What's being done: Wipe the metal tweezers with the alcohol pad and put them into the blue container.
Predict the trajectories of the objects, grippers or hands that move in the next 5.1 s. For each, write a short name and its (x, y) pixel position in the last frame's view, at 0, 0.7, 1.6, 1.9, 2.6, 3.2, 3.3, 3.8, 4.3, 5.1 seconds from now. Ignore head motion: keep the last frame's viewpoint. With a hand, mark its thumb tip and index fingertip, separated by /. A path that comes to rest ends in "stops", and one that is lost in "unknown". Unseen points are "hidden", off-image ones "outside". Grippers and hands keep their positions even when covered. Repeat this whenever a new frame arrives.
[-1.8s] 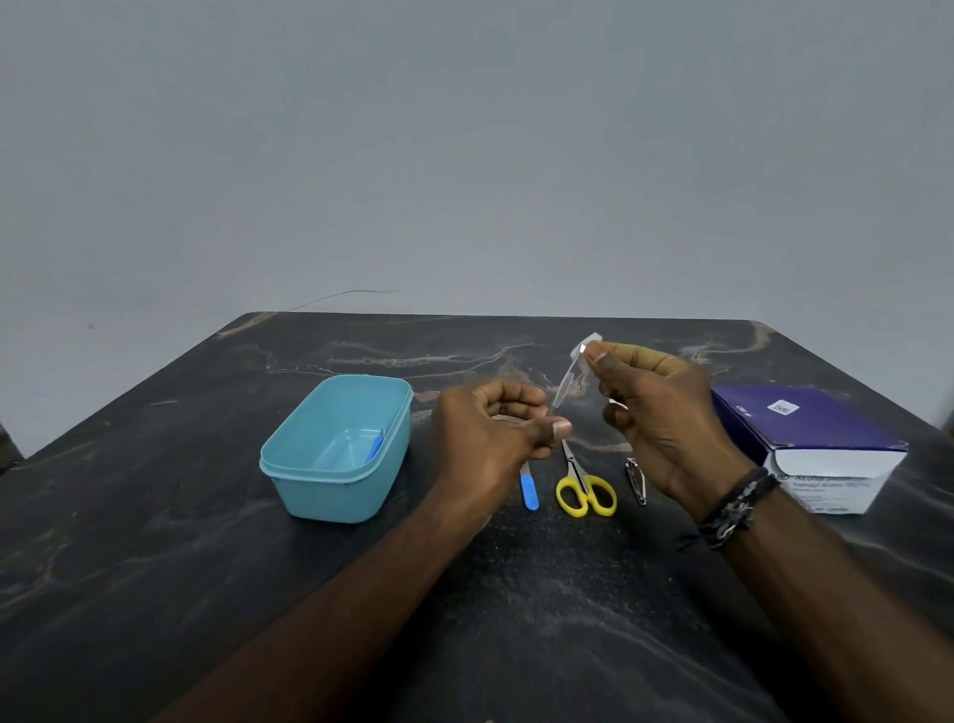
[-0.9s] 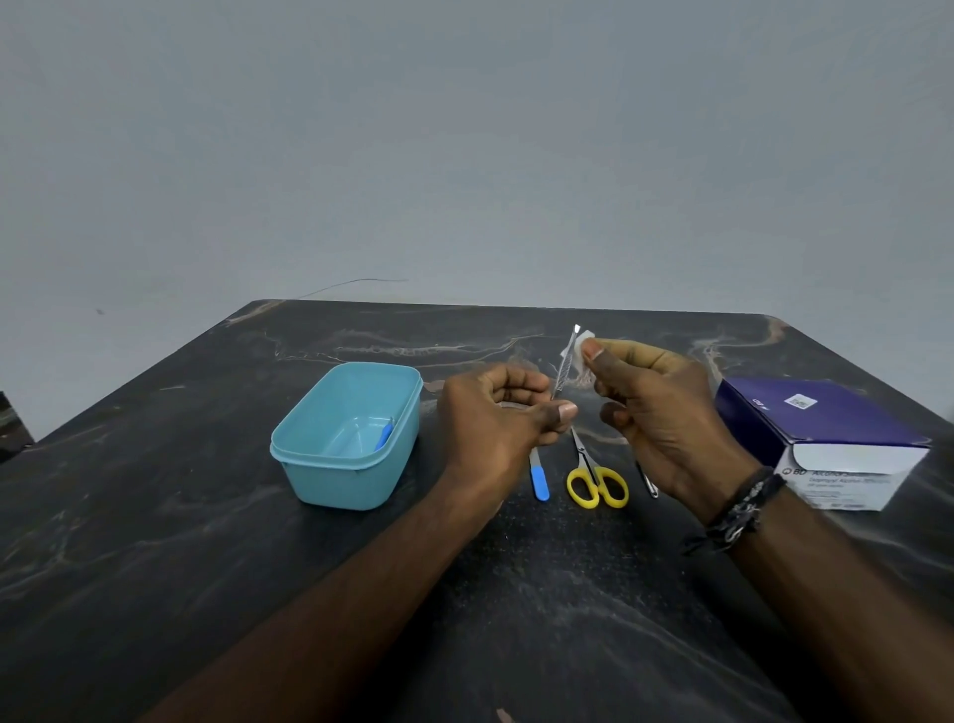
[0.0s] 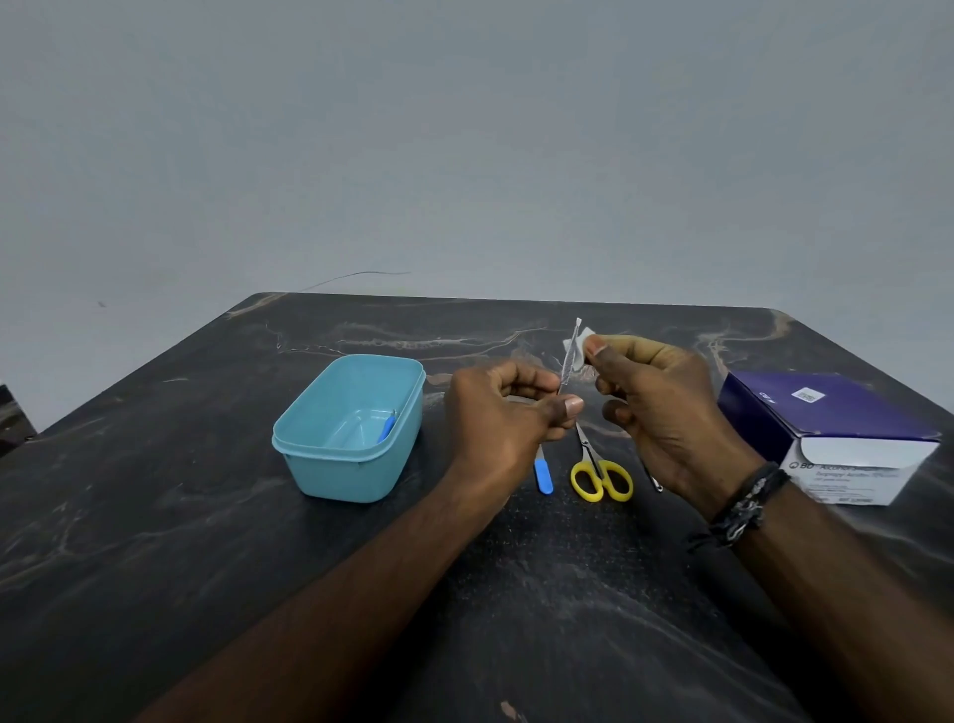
metal tweezers: (568, 364) (569, 366) (571, 381) (564, 381) (574, 386) (571, 387) (563, 384) (574, 388) (578, 388) (558, 384)
white alcohol pad: (580, 346) (576, 348) (579, 351) (570, 360) (583, 351) (577, 351) (566, 361) (582, 347) (585, 348) (564, 366)
left hand: (577, 400)/(557, 387) (575, 401)/(556, 390) (579, 411)/(564, 399) (571, 409)/(558, 398) (580, 415)/(565, 405) (576, 414)/(560, 405) (570, 409)/(554, 400) (578, 420)/(564, 411) (581, 423)/(567, 413) (569, 407)/(552, 401)
right hand: (586, 338)/(581, 351) (582, 340)/(578, 357) (574, 353)/(572, 366) (567, 361)/(565, 374) (577, 354)/(576, 373) (572, 355)/(569, 365) (562, 363)/(561, 374) (579, 349)/(580, 364) (583, 347)/(582, 364) (560, 367)/(558, 382)

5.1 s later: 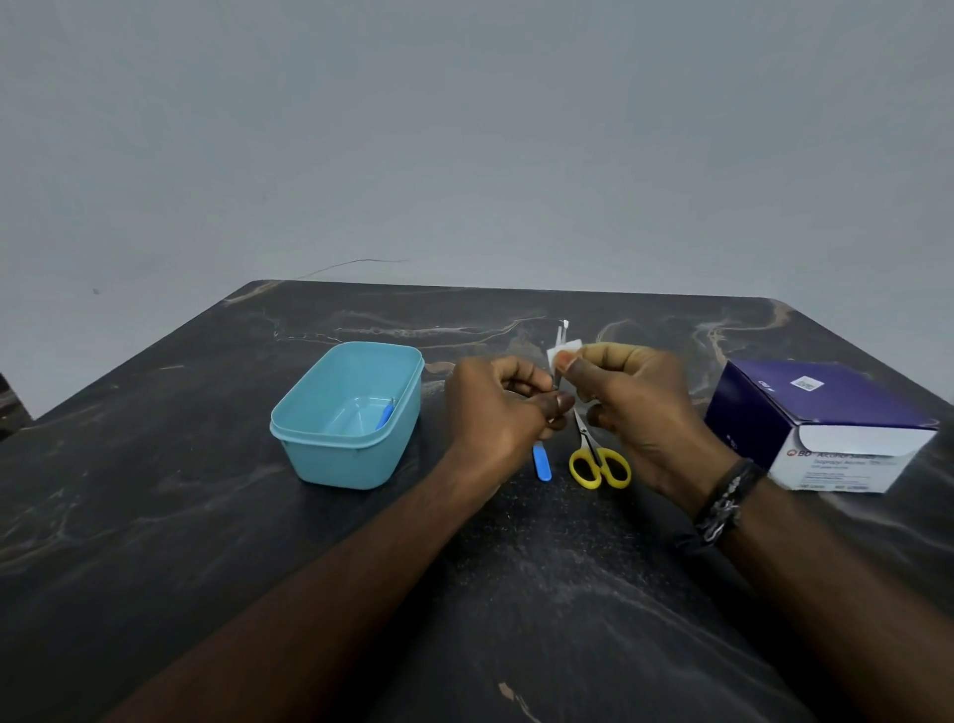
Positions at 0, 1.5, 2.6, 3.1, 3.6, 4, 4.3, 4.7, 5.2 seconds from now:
metal tweezers: (558, 371) (523, 328) (539, 348) (545, 351) (556, 361) (559, 370) (570, 363) stops
white alcohol pad: (563, 353) (558, 360) (565, 339) (566, 344) (568, 345) (567, 348) (583, 333) (564, 356) (565, 356)
left hand: (568, 395)/(550, 388) (510, 319)/(495, 313) (528, 339)/(546, 327) (540, 362)/(556, 329) (553, 366)/(560, 331) (559, 373)/(557, 326) (574, 373)/(559, 347) (560, 376)/(559, 382) (559, 378)/(564, 386)
right hand: (560, 354)/(557, 370) (551, 362)/(544, 365) (581, 336)/(563, 343) (580, 342)/(564, 340) (579, 343)/(565, 343) (567, 347)/(555, 356) (580, 331)/(573, 345) (559, 355)/(555, 368) (561, 354)/(559, 370)

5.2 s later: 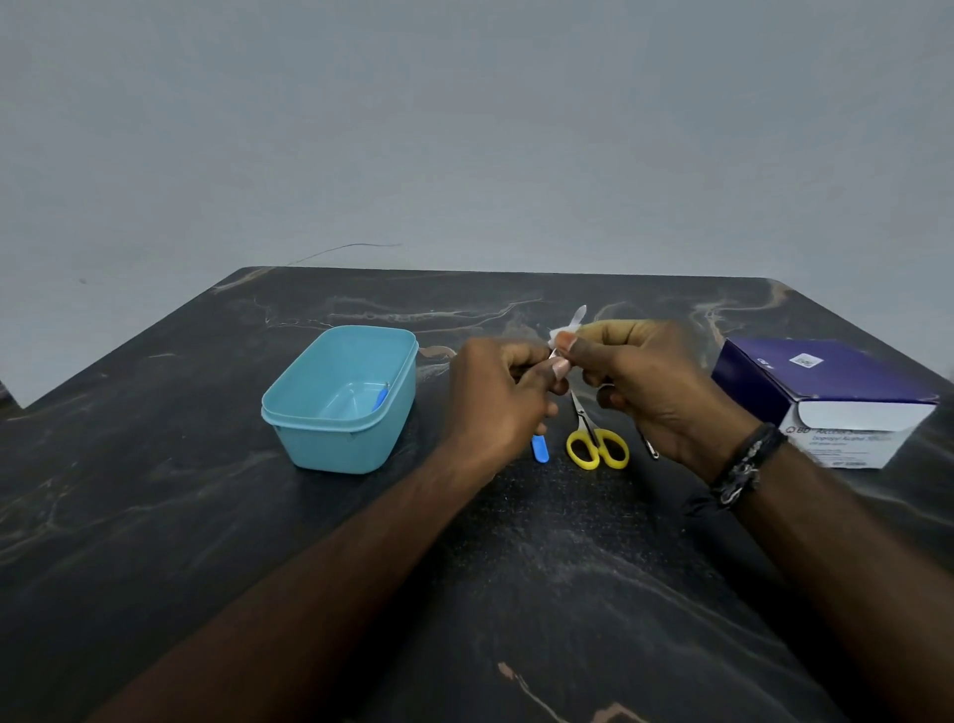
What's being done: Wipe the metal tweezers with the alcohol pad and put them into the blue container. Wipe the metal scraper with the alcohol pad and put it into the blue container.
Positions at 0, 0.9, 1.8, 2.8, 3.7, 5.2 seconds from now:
metal tweezers: (560, 344) (557, 349) (563, 354) (535, 322) (546, 346) hidden
white alcohol pad: (562, 337) (558, 342) (577, 323) (574, 359) (558, 353) (584, 326)
left hand: (556, 359)/(561, 367) (552, 361)/(557, 372) (563, 359)/(570, 373) (532, 305)/(496, 287) (534, 324)/(543, 334) (348, 376)/(332, 360)
right hand: (557, 334)/(555, 351) (553, 343)/(551, 360) (571, 324)/(570, 342) (572, 360)/(573, 369) (549, 359)/(553, 380) (583, 319)/(588, 344)

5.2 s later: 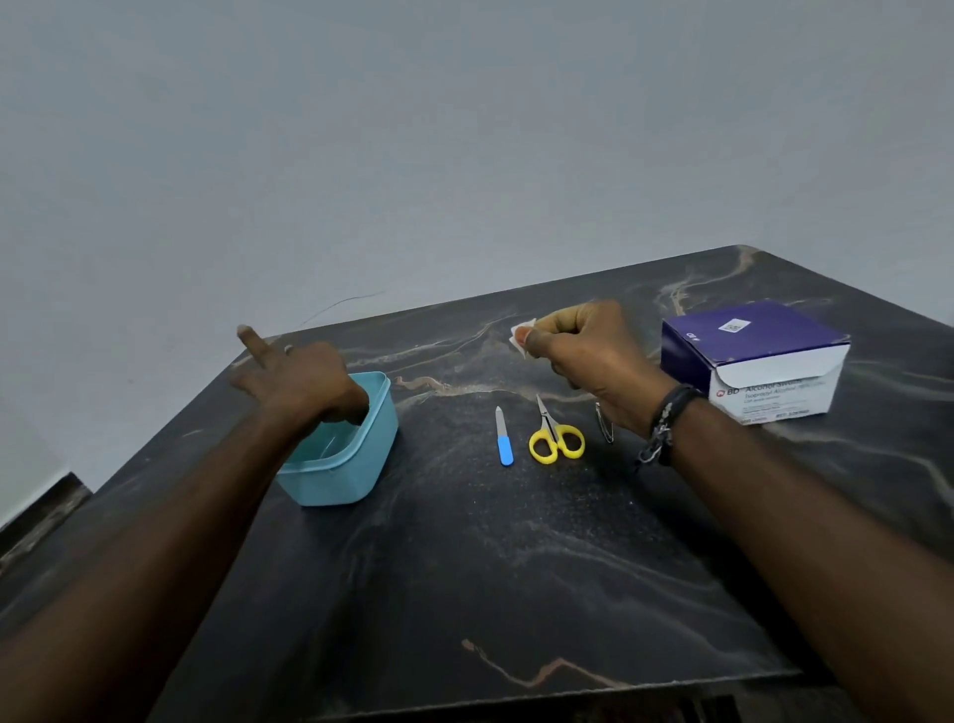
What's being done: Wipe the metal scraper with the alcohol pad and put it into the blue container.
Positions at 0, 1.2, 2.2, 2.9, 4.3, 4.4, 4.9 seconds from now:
white alcohol pad: (522, 337) (531, 333) (506, 353) (510, 349) (505, 356) (511, 348) (521, 338)
blue-handled metal scraper: (502, 435) (500, 440) (460, 353) (457, 363) (473, 382) (473, 381) (495, 364)
left hand: (335, 421)/(320, 410) (503, 437)/(485, 437) (469, 355)/(481, 355) (496, 358)/(497, 376) (507, 371)/(506, 399) (509, 364)/(513, 391) (503, 361)/(520, 366)
right hand: (519, 331)/(529, 352) (541, 321)/(533, 341) (511, 349)/(501, 357) (515, 346)/(503, 352) (499, 352)/(500, 364) (507, 344)/(501, 355) (516, 332)/(505, 340)

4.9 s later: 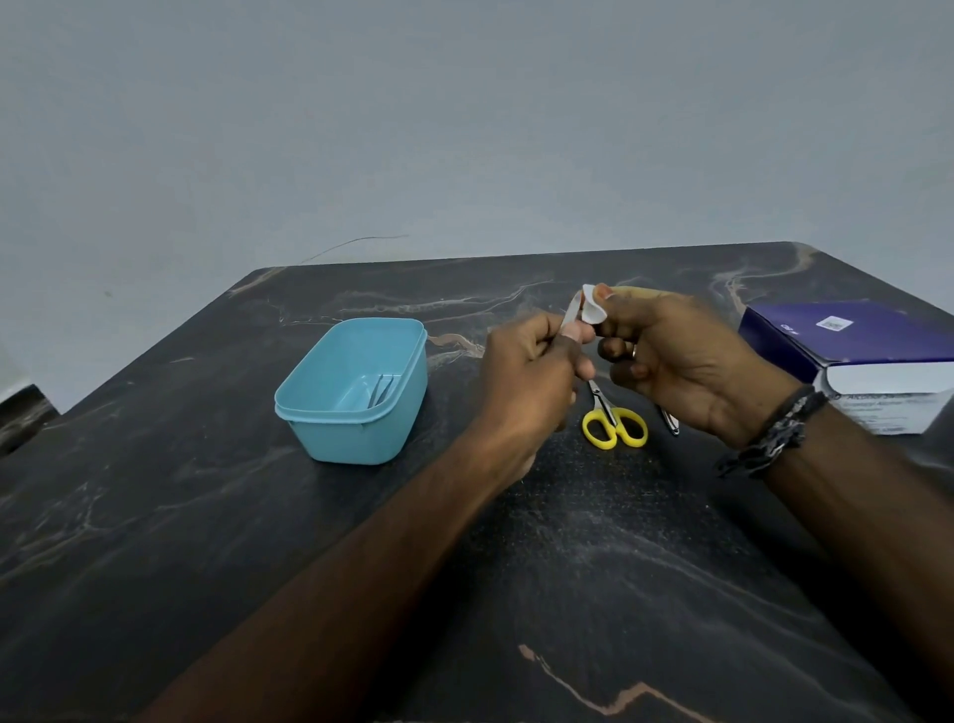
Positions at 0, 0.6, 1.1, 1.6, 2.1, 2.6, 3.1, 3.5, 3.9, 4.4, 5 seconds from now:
white alcohol pad: (592, 304) (589, 307) (581, 308) (587, 299) (598, 285) (599, 294) (603, 282) (611, 291) (605, 300) (609, 309) (604, 320)
blue-handled metal scraper: (565, 328) (567, 331) (567, 338) (573, 323) (583, 317) (588, 322) (593, 312) (604, 316) (603, 316) (605, 322) (599, 324)
left hand: (571, 327)/(591, 335) (575, 329)/(597, 348) (586, 334)/(597, 358) (574, 338)/(592, 357) (584, 336)/(605, 357) (591, 340)/(608, 360) (593, 333)/(615, 361) (603, 340)/(622, 367) (601, 341)/(619, 367) (603, 350)/(618, 373) (601, 350)/(616, 375)
right hand: (588, 296)/(571, 303) (591, 294)/(573, 305) (573, 303)/(562, 321) (575, 304)/(558, 322) (590, 285)/(572, 308) (595, 282)/(578, 307) (593, 283)/(576, 310) (611, 271)/(590, 297) (608, 271)/(589, 297) (610, 279)/(603, 303) (598, 286)/(603, 305)

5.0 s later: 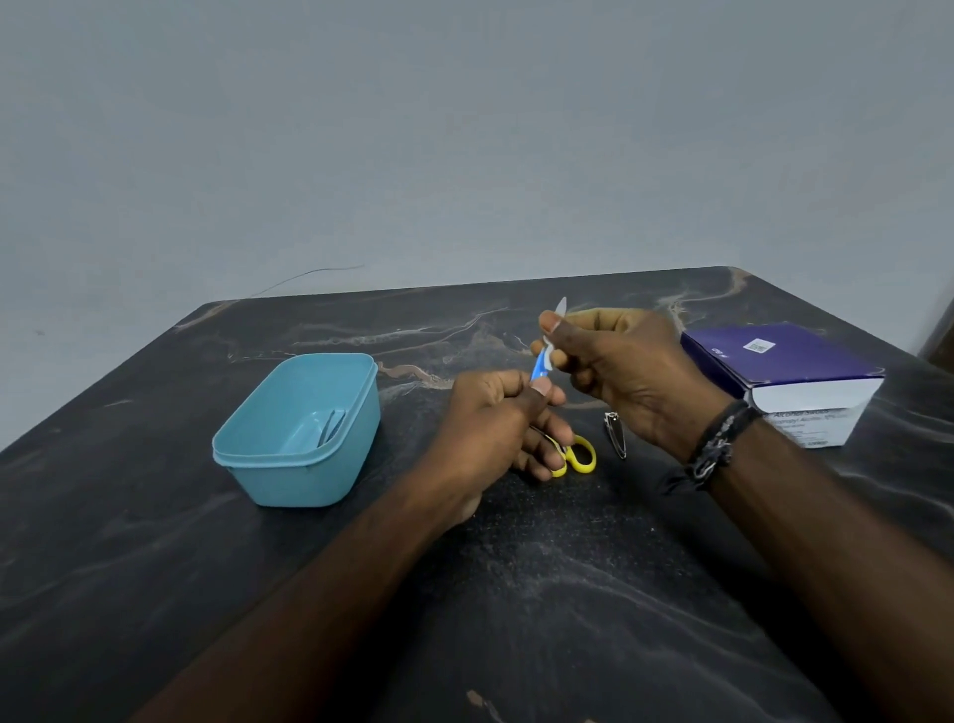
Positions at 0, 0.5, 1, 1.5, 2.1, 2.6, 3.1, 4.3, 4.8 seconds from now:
white alcohol pad: (549, 349) (551, 345) (546, 350) (564, 327) (571, 314) (565, 320) (566, 329) (531, 358) (537, 327)
blue-handled metal scraper: (544, 353) (547, 351) (540, 348) (551, 353) (546, 355) (547, 359) (537, 356) (478, 329) (522, 355)
left hand: (546, 379)/(562, 403) (548, 379)/(562, 403) (543, 377)/(559, 398) (548, 371)/(564, 388) (538, 372)/(557, 384) (536, 375)/(552, 389) (525, 360)/(530, 389) (484, 328)/(503, 345) (528, 359)/(532, 380)
right hand: (541, 317)/(548, 335) (545, 314)/(548, 332) (538, 320)/(544, 340) (565, 293)/(564, 310) (574, 305)/(577, 290) (564, 306)/(559, 317) (563, 321)/(560, 339) (529, 343)/(531, 362) (544, 315)/(529, 329)

